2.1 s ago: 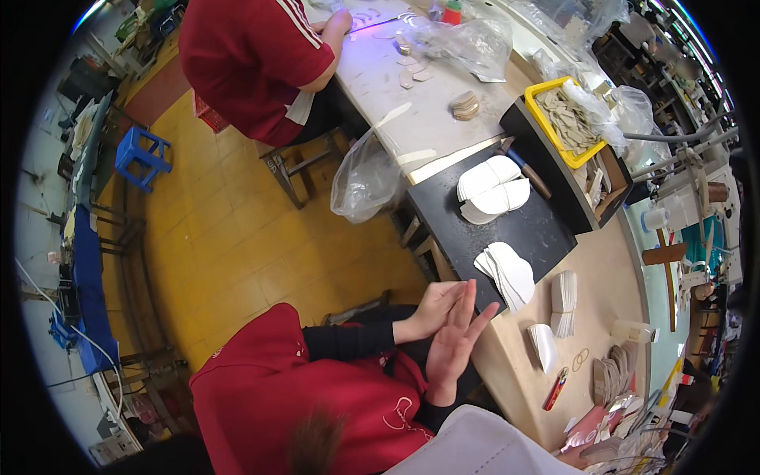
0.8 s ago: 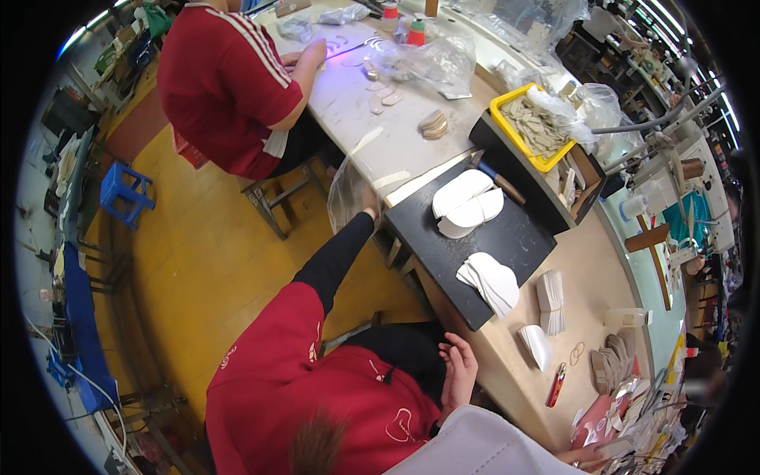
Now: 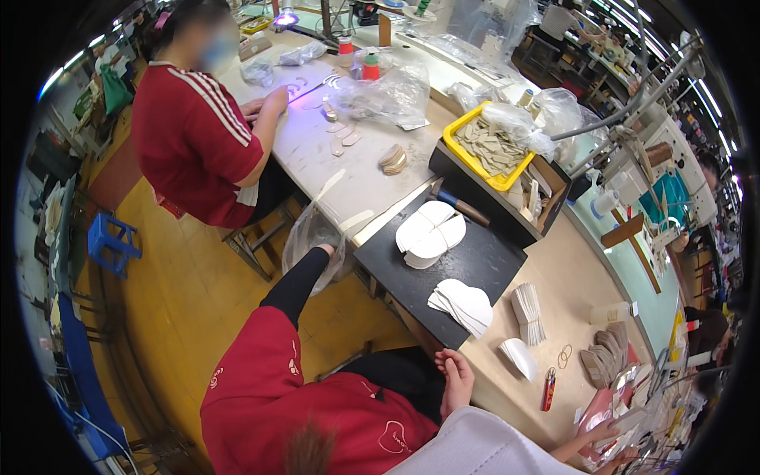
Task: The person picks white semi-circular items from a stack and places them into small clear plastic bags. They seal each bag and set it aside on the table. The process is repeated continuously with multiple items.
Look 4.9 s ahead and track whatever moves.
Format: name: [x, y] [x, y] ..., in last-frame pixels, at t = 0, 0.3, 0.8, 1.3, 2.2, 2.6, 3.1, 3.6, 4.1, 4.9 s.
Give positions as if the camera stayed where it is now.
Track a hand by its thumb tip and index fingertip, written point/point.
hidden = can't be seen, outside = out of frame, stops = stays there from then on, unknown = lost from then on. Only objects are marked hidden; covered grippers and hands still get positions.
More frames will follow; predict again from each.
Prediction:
thick stack of white semicircular pieces: [462, 305] [462, 305] [462, 305] [465, 305] [459, 303] [455, 305] [452, 318] [446, 317] [444, 320] [444, 312]
left hand: [333, 259]/[329, 258] [332, 260]/[328, 258] [344, 275]/[350, 261] [443, 310]/[458, 285] [449, 312]/[464, 293] [441, 312]/[455, 295] [440, 322]/[458, 306] [430, 316]/[442, 306] [427, 316]/[440, 308] [434, 315]/[452, 282]

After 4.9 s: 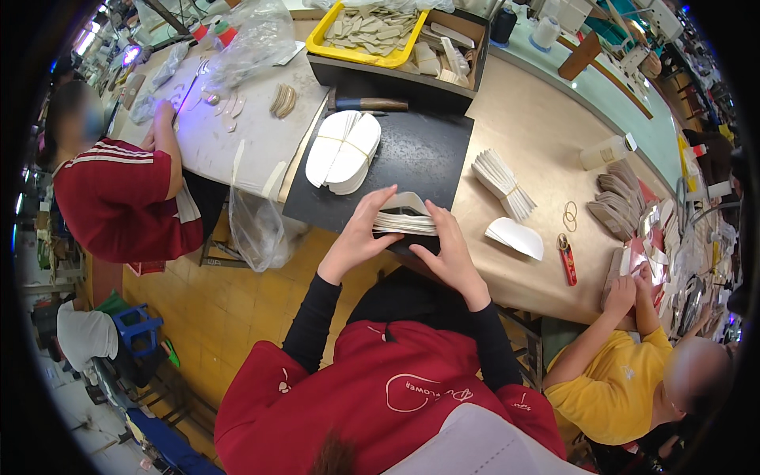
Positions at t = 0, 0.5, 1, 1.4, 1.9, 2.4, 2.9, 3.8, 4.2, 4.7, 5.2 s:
thick stack of white semicircular pieces: [405, 223] [408, 216] [411, 216] [410, 219] [418, 227] [417, 225] [414, 226] [422, 171] [422, 168] [417, 174] [417, 174]
thin stack of white semicircular pieces: [515, 237] [515, 237] [515, 237] [515, 237] [515, 237] [515, 237] [515, 237] [515, 237] [505, 234] [495, 244] [509, 243]
left hand: [396, 231]/[394, 189] [398, 228]/[403, 197] [399, 232]/[401, 204] [399, 232]/[399, 201] [396, 239]/[410, 210] [400, 232]/[407, 204] [401, 236]/[411, 206] [405, 177]/[404, 156] [428, 193]/[430, 175] [463, 227]/[459, 220] [450, 230]/[460, 237]
right hand: [417, 245]/[430, 201] [415, 229]/[425, 195] [410, 240]/[443, 196] [420, 234]/[436, 196] [428, 245]/[438, 210] [431, 241]/[436, 211] [431, 239]/[429, 214] [524, 263]/[543, 247] [509, 256]/[531, 232] [500, 266]/[513, 247] [468, 253]/[472, 244]

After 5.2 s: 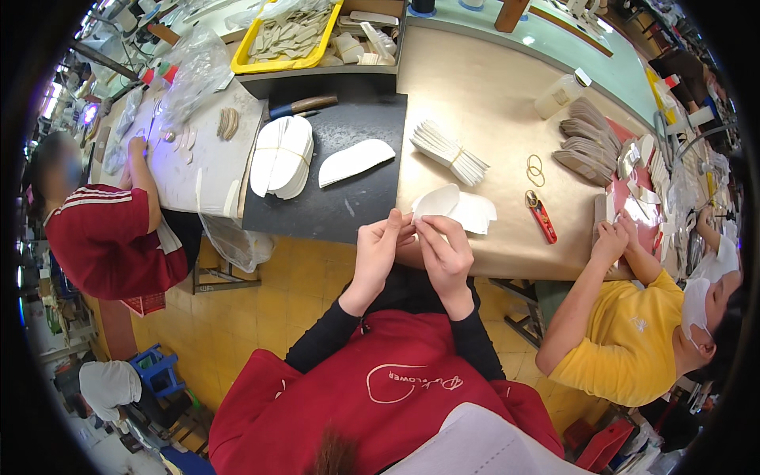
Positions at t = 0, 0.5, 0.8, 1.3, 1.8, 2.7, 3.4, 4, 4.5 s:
white semicircular piece: [436, 203] [434, 208] [438, 211] [443, 217] [433, 228] [356, 207] stops
white semicircular piece: hidden hidden hidden hidden hidden hidden [471, 205] [442, 221] [431, 227]
left hand: [396, 210]/[414, 215] [404, 230]/[413, 224] [405, 232]/[410, 223] [419, 241]/[425, 234] [417, 242]/[420, 239] [422, 217]/[419, 199] [410, 201]/[433, 207] [428, 230]/[419, 199] [405, 231]/[403, 206]
right hand: [422, 230]/[422, 220] [420, 231]/[426, 226] [417, 240]/[421, 234] [432, 236]/[435, 232] [429, 237]/[437, 236] [479, 229]/[495, 204] [436, 229]/[439, 217] [436, 229]/[442, 227] [480, 219]/[476, 223]

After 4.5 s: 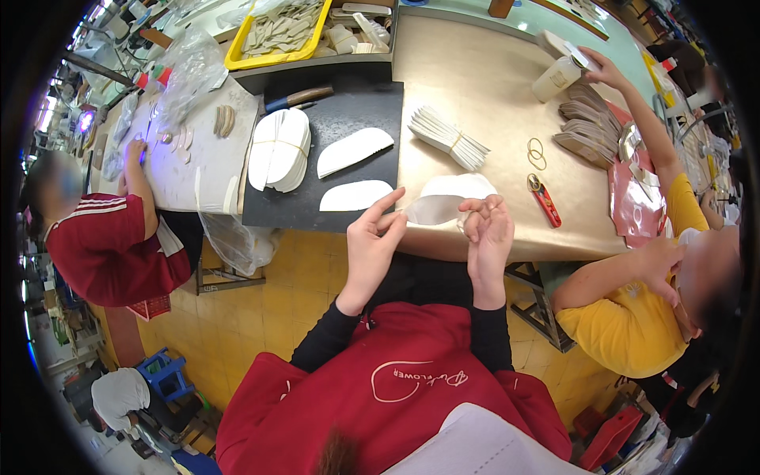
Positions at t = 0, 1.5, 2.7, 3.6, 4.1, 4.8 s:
white semicircular piece: [432, 210] [354, 197] stops
white semicircular piece: hidden [452, 188] [452, 192] [452, 200] [450, 211] [437, 231]
left hand: [407, 218]/[404, 193] [427, 191]/[420, 187] [417, 219]/[429, 205] [413, 222]/[424, 209] [424, 235]/[430, 217] [414, 239]/[416, 239]
right hand: [483, 204]/[479, 208] [472, 223]/[471, 214] [439, 222]/[440, 219] [432, 228]/[433, 222] [434, 232]/[436, 228] [438, 236]/[448, 237]

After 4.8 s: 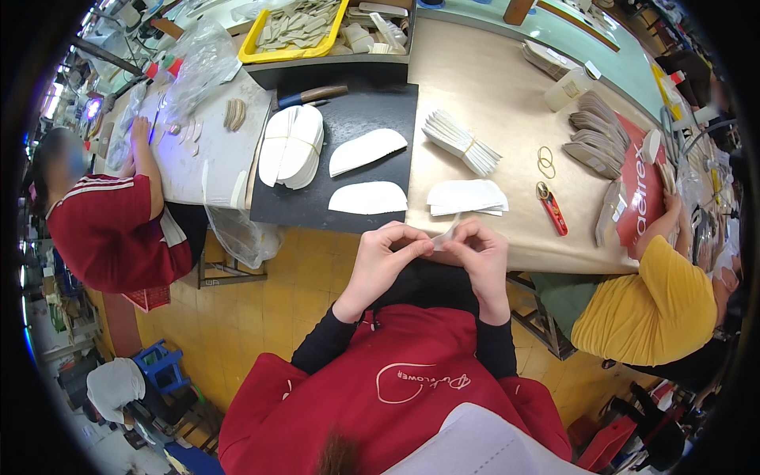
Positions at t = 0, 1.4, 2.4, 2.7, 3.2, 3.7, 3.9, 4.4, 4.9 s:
white semicircular piece: [448, 235] [356, 190] [356, 190] [356, 190] [356, 190] [356, 190] [356, 190] [356, 190] hidden
white semicircular piece: hidden [465, 193] [459, 220] [457, 236] [449, 222] [372, 184] [388, 204] [420, 238] [360, 190]
clear plastic film strips: hidden [503, 262] [481, 273] [474, 277] [519, 261] [551, 248] [466, 265] hidden hidden
left hand: [424, 242]/[426, 242] [434, 201]/[426, 192] [444, 236]/[450, 225] [433, 233]/[436, 230] [439, 238]/[437, 235] [346, 203]/[349, 205] [366, 218]/[367, 217] [400, 236]/[400, 222] [338, 195]/[333, 187]
right hand: [448, 239]/[458, 241] [517, 238]/[513, 231] [452, 234]/[456, 230] [481, 232]/[480, 231] [454, 228]/[452, 227] [568, 223]/[562, 219] [490, 213]/[484, 200] [447, 224]/[446, 215] [578, 219]/[576, 217]

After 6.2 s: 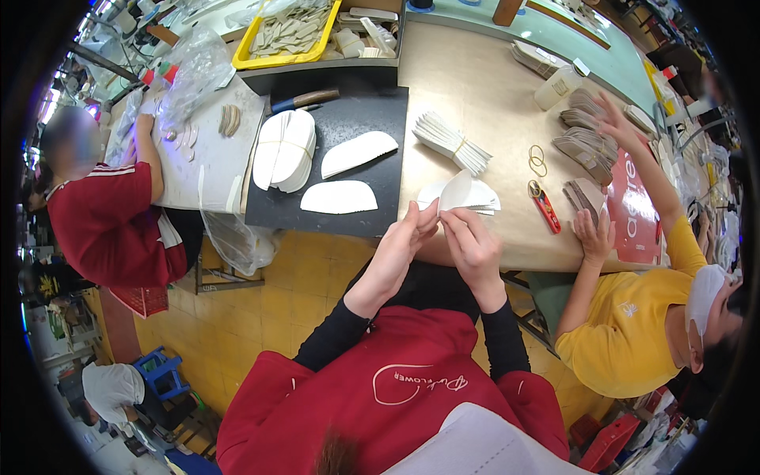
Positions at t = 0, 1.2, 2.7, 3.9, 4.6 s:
white semicircular piece: [455, 191] [435, 217] [340, 195] stops
white semicircular piece: hidden hidden [449, 197] [440, 224] [435, 222]
clear plastic film strips: hidden [499, 254] hidden hidden [484, 267]
left hand: [412, 202]/[438, 203] [387, 224]/[390, 218] [414, 214]/[431, 207] [435, 237]/[434, 226] [393, 228]/[392, 221]
right hand: [448, 223]/[447, 212] [514, 214]/[513, 213] [441, 226]/[441, 217] [443, 234]/[444, 239] [485, 213]/[492, 219]

